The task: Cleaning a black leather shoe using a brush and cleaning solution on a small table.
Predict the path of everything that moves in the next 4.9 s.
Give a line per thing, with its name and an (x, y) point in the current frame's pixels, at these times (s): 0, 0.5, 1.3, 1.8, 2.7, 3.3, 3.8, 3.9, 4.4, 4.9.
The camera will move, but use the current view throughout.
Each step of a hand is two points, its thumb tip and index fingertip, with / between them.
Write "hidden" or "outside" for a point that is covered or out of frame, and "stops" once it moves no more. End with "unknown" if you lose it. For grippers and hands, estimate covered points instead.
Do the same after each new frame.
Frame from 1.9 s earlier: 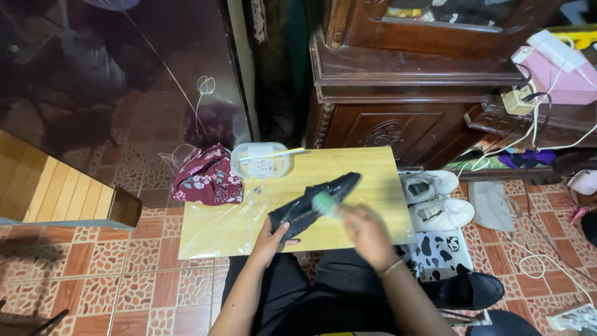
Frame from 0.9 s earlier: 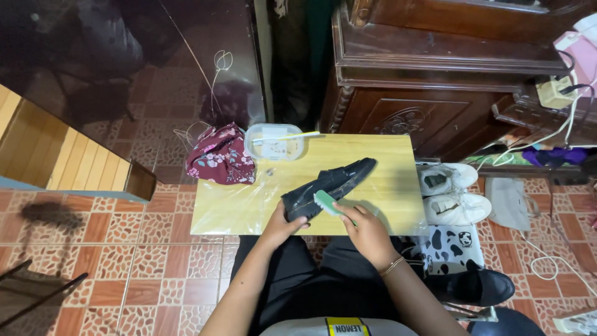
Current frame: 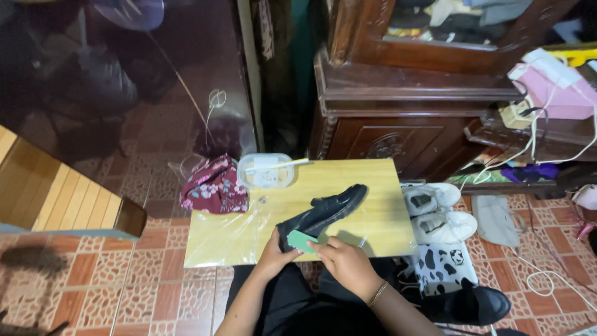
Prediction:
green scrub brush: (302, 242) (306, 232) (314, 227) (308, 227) (303, 232) (294, 244) (298, 234) (293, 244) (306, 227) (297, 241)
left hand: (303, 246)/(289, 222) (301, 239)/(284, 213) (300, 240)/(285, 210) (299, 243)/(281, 214) (302, 247)/(284, 218) (301, 251)/(286, 220) stops
right hand: (320, 255)/(309, 241) (323, 244)/(313, 230) (331, 242)/(321, 228) (326, 242)/(314, 228) (320, 242)/(310, 230) (312, 255)/(301, 244) (315, 245)/(306, 234) (310, 255)/(301, 244) (322, 238)/(313, 226) (317, 251)/(303, 241)

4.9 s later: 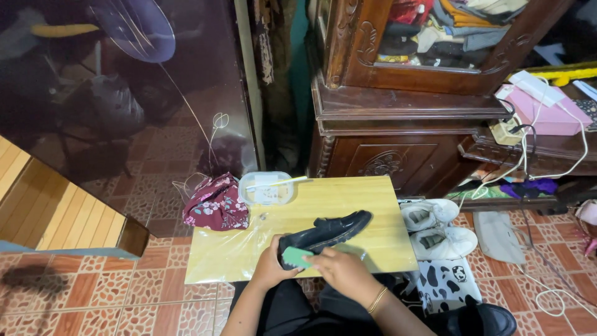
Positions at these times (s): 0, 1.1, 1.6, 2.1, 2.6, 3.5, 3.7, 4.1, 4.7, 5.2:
green scrub brush: (298, 257) (309, 240) (293, 260) (293, 200) (280, 194) (347, 227) (310, 247) (326, 238) (340, 226) (345, 222)
right hand: (317, 266)/(304, 256) (326, 253)/(316, 239) (315, 271)/(299, 259) (308, 209)/(303, 199) (297, 196)/(291, 194) (363, 247)/(356, 232) (329, 264)/(319, 247) (339, 258)/(340, 251) (354, 245)/(348, 232) (358, 237)/(353, 223)

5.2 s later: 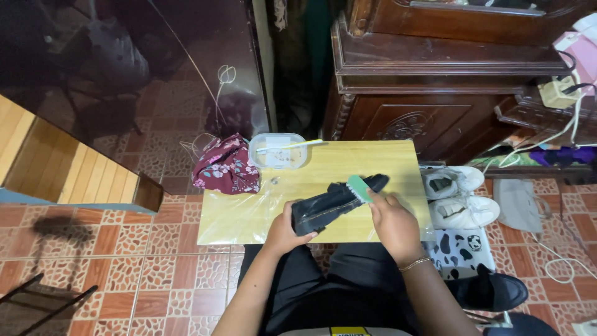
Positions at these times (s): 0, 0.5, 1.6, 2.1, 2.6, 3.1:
black leather loafer: (336, 203) (338, 199) (330, 215) (338, 202) (346, 203) (348, 206)
green scrub brush: (360, 189) (321, 202) (336, 231) (355, 215) (345, 216) (359, 221)
left hand: (318, 235)/(300, 204) (318, 236)/(300, 204) (331, 256)/(339, 201) (343, 235)/(329, 203) (350, 232)/(331, 193) (357, 232)/(337, 191)
right hand: (373, 205)/(369, 190) (338, 220)/(336, 212) (361, 248)/(349, 229) (376, 236)/(370, 216) (371, 238)/(362, 218) (379, 243)/(372, 224)

